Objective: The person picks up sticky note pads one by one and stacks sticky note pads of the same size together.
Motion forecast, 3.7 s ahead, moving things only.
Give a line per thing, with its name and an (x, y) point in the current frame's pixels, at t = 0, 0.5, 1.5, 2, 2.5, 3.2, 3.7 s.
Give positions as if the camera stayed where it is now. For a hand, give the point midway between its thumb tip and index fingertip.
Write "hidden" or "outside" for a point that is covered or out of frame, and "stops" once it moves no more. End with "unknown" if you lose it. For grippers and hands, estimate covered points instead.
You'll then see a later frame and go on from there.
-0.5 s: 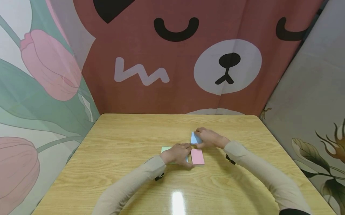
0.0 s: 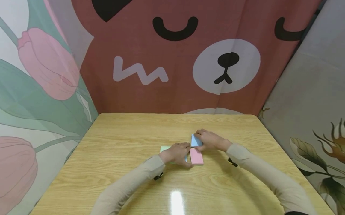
blue sticky note pad: (197, 140) (197, 143) (197, 151) (197, 153) stops
right hand: (196, 142) (196, 144) (196, 152) (196, 154) stops

